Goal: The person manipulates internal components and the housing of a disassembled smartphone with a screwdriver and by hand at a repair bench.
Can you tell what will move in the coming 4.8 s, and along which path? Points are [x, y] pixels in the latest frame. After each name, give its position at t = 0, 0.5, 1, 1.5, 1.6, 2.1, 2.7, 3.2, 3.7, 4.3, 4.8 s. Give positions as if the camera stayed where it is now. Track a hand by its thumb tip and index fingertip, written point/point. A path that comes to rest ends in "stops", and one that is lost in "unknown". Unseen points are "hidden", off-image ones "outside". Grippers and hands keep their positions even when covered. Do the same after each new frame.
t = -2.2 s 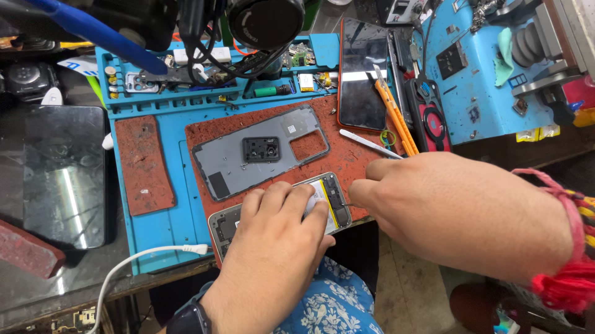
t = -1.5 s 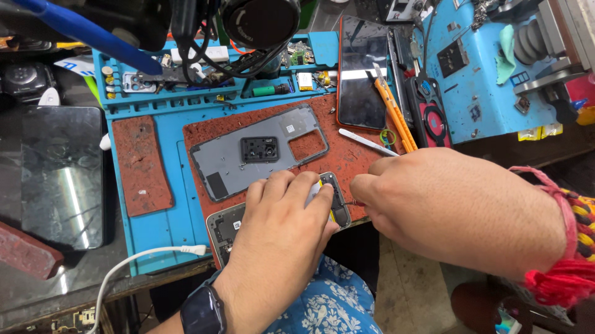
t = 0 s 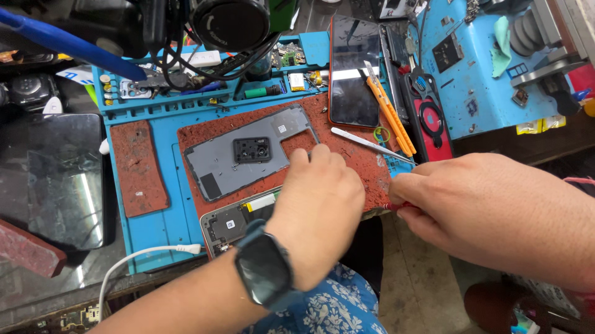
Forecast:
small red precision screwdriver: [400, 206] [386, 211] [356, 219] hidden hidden hidden hidden [409, 206] [411, 209] [373, 216] [351, 214]
left hand: [335, 211]/[335, 197] [256, 165]/[232, 160] [308, 253]/[308, 205] [306, 253]/[304, 204] [304, 252]/[304, 204] [305, 252]/[306, 204] [334, 236]/[330, 220] [336, 230]/[337, 223] [334, 235]/[340, 229] [274, 165]/[258, 156] [242, 206]/[245, 195]
right hand: [408, 223]/[415, 205] [393, 227]/[407, 211] [367, 236]/[386, 227] [372, 236]/[367, 217] [378, 245]/[354, 222] [374, 246]/[354, 224] [389, 244]/[377, 220] [418, 223]/[398, 197] [419, 226]/[399, 201] [382, 238]/[388, 220] [363, 232]/[378, 220]

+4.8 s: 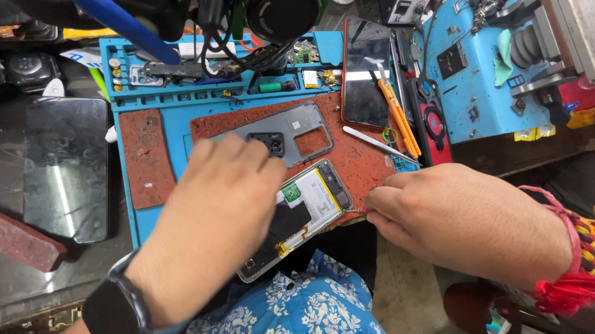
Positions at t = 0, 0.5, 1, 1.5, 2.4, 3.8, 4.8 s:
small red precision screwdriver: [368, 212] [362, 210] hidden hidden [357, 203] [344, 165] [335, 166]
left hand: [263, 201]/[267, 189] [301, 258]/[296, 218] [299, 259]/[295, 218] [300, 256]/[296, 218] [329, 216]/[328, 211] [292, 226]/[292, 208] [307, 177]/[305, 172]
right hand: [381, 230]/[395, 218] [381, 223]/[400, 215] [395, 233]/[391, 217] [388, 234]/[384, 212] [395, 229]/[375, 203] [353, 174]/[344, 161] [356, 184]/[341, 166]

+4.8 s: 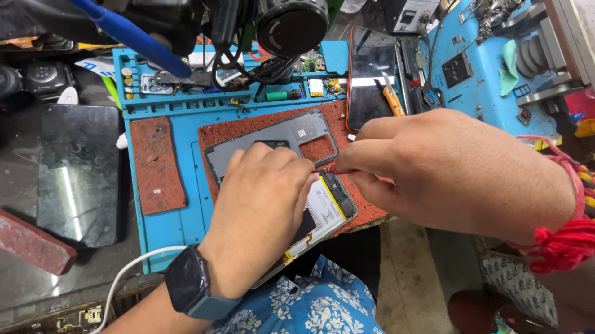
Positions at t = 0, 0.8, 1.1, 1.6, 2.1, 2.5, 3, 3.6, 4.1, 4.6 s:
small red precision screwdriver: [340, 170] [356, 168] [357, 166] [359, 164] [357, 166] [374, 117] [332, 176] [319, 170] stops
left hand: [313, 181]/[311, 176] [287, 188]/[286, 169] [288, 191]/[287, 171] [292, 194]/[291, 174] [298, 191]/[303, 174] [300, 214]/[298, 189] [266, 298]/[225, 223] [264, 291]/[221, 217] stops
right hand: [361, 188]/[346, 170] [360, 176]/[361, 166] [362, 173]/[361, 164] [351, 185]/[341, 143] [365, 179]/[360, 165] [392, 140]/[367, 103] [337, 182]/[334, 168] [333, 173]/[340, 161] [327, 182]/[339, 167] [330, 180]/[339, 169]

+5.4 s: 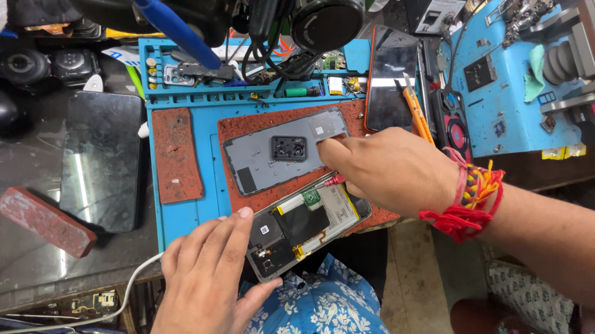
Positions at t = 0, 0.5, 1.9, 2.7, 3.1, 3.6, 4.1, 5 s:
small red precision screwdriver: [338, 179] [342, 168] [336, 177] [331, 177] [337, 154] [306, 143] [331, 228] [303, 248]
left hand: [274, 286]/[242, 212] [274, 286]/[243, 211] [274, 289]/[243, 214] [273, 289]/[244, 214] [273, 288]/[244, 212] [276, 286]/[250, 208] [278, 271]/[262, 190] [281, 273]/[274, 226]
right hand: [348, 178]/[345, 159] [347, 172]/[343, 144] [348, 175]/[340, 155] [346, 177]/[341, 159] [338, 155]/[335, 134] [309, 150]/[301, 143] [337, 243]/[331, 227] [326, 272]/[312, 247]

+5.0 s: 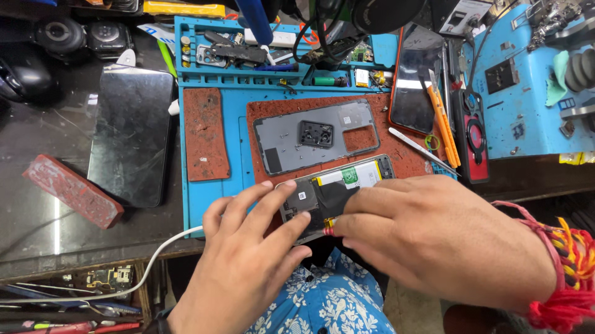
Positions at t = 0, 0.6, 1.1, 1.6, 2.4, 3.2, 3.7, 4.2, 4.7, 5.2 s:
small red precision screwdriver: [332, 231] [358, 241] [306, 263] hidden hidden hidden hidden hidden hidden hidden
left hand: [305, 256]/[305, 208] [296, 256]/[287, 192] [296, 254]/[285, 187] [286, 256]/[279, 181] [288, 257]/[276, 175] stops
right hand: [355, 255]/[341, 230] [344, 248]/[340, 234] [319, 265]/[325, 251] [314, 262]/[319, 244] [317, 262]/[323, 242] [316, 258]/[322, 237] [312, 259]/[318, 239] [314, 263]/[318, 244] [317, 266]/[319, 245] [311, 258]/[320, 242]

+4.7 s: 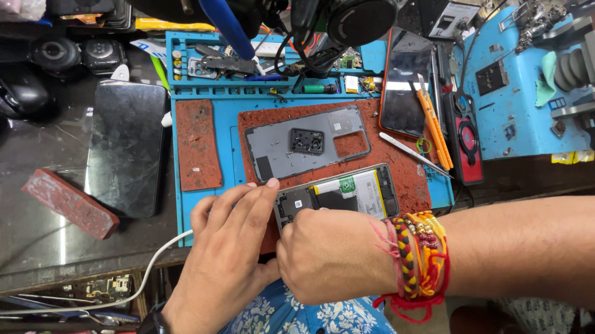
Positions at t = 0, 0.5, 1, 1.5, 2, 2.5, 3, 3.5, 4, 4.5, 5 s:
opened smartphone with exposed battery: [335, 205] [336, 204] [345, 212] [375, 232] [383, 238] [381, 243] [371, 238] [372, 239] [373, 236] [369, 236] [373, 233]
small red precision screwdriver: hidden hidden [378, 218] [416, 231] [505, 299] [485, 324] [470, 321] [471, 321] [472, 322] [473, 323] [431, 259]
left hand: [285, 261]/[271, 182] [287, 258]/[270, 180] [308, 263]/[286, 181] [384, 286]/[344, 163] [393, 294]/[380, 246] [393, 313]/[399, 282] [381, 302]/[403, 291] [382, 304]/[402, 289] [379, 310]/[393, 287] [377, 303]/[394, 292] [381, 302]/[397, 284]
right hand: [314, 268]/[315, 247] [308, 260]/[316, 244] [361, 250]/[338, 177] [388, 258]/[370, 188] [427, 304]/[488, 299] [411, 310]/[477, 316] [433, 324]/[461, 312] [429, 333]/[458, 321] [429, 325]/[466, 323] [427, 319]/[463, 311] outside/[425, 323]

